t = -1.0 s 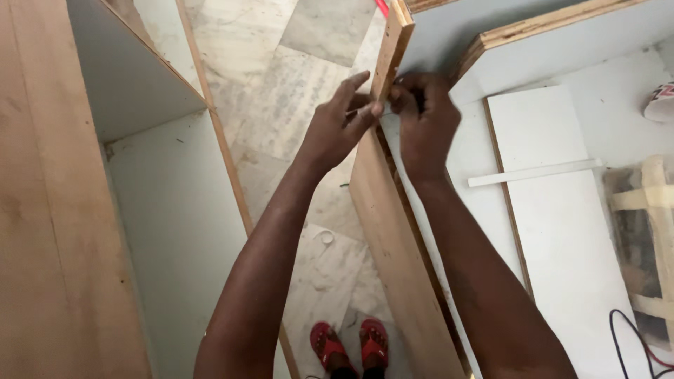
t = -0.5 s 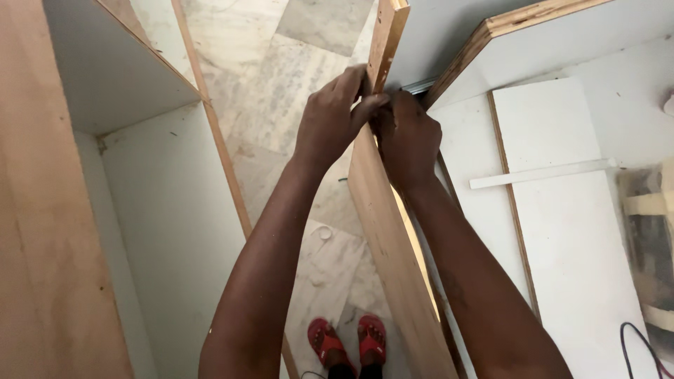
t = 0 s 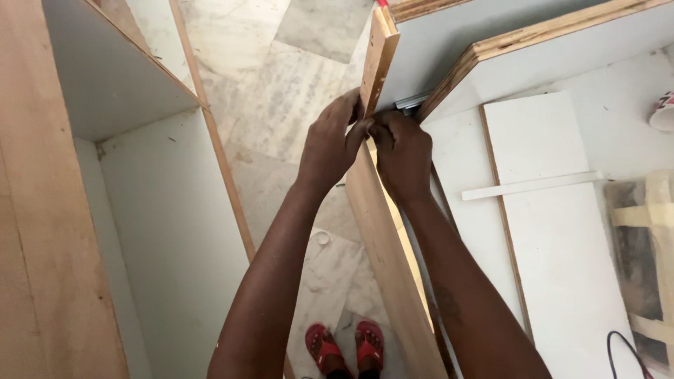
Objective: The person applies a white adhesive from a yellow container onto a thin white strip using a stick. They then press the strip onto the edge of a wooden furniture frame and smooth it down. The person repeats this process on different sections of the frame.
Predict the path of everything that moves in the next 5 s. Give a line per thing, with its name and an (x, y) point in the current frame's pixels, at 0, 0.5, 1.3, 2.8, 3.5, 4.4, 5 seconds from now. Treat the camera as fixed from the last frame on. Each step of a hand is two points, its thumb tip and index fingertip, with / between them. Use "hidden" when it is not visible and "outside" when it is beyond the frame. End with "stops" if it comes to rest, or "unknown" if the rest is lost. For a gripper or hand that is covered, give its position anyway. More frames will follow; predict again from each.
left hand: (370, 120)/(361, 91) (363, 128)/(355, 110) (381, 73)/(363, 53) (358, 126)/(351, 107) (347, 141)/(345, 123) (382, 93)/(349, 45) (382, 70)/(357, 21)
right hand: (377, 125)/(373, 122) (376, 131)/(368, 123) (370, 138)/(367, 131) (381, 133)/(378, 116) (377, 128)/(370, 119) (376, 139)/(369, 135) (377, 139)/(369, 131)

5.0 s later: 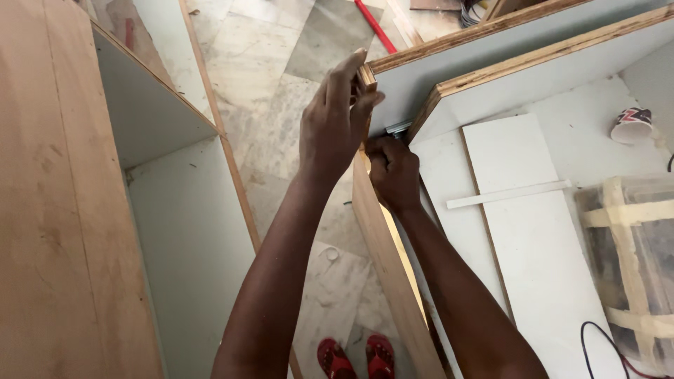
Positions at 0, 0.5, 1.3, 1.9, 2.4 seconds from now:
left hand: (382, 93)/(359, 52) (368, 129)/(354, 101) (369, 154)/(362, 132) (456, 257)/(467, 222) (519, 290)/(513, 239)
right hand: (378, 153)/(370, 146) (378, 148)/(371, 142) (381, 171)/(383, 157) (483, 258)/(468, 259) (528, 297)/(493, 244)

